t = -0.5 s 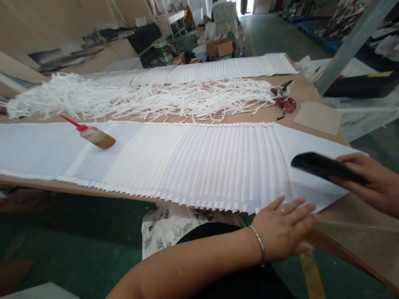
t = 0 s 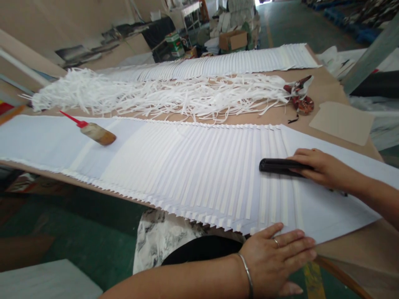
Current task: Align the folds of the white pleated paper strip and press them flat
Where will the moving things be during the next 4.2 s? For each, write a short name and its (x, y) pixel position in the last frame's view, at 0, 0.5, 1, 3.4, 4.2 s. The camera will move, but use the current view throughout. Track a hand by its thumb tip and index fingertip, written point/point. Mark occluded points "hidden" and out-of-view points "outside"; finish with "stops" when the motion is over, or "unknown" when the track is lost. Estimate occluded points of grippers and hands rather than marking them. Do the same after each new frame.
folded black sheet: (284, 168) (267, 167) (250, 165) (206, 126) (172, 130)
left hand: (305, 292)/(314, 254) (304, 297)/(321, 269) (265, 268)/(273, 236) (184, 223)/(185, 210) (139, 212)/(144, 200)

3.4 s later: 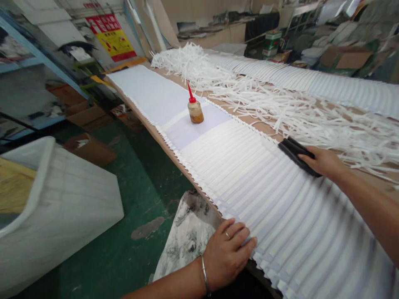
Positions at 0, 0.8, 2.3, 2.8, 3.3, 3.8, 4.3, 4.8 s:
folded black sheet: (298, 156) (265, 144) (218, 153) (219, 174) (234, 180) (246, 137) (238, 129) (242, 123)
left hand: (251, 257)/(258, 245) (214, 211)/(222, 203) (190, 173)/(195, 169) (204, 193)/(211, 187) (219, 214)/(226, 206) (204, 176)/(205, 163) (202, 176)/(203, 160) (203, 176)/(203, 160)
right hand: (305, 151)/(312, 154) (261, 148)/(267, 152) (223, 148)/(229, 152) (229, 163)/(235, 167) (244, 174)/(250, 178) (249, 140)/(244, 131) (251, 131)/(239, 128) (249, 128)/(243, 125)

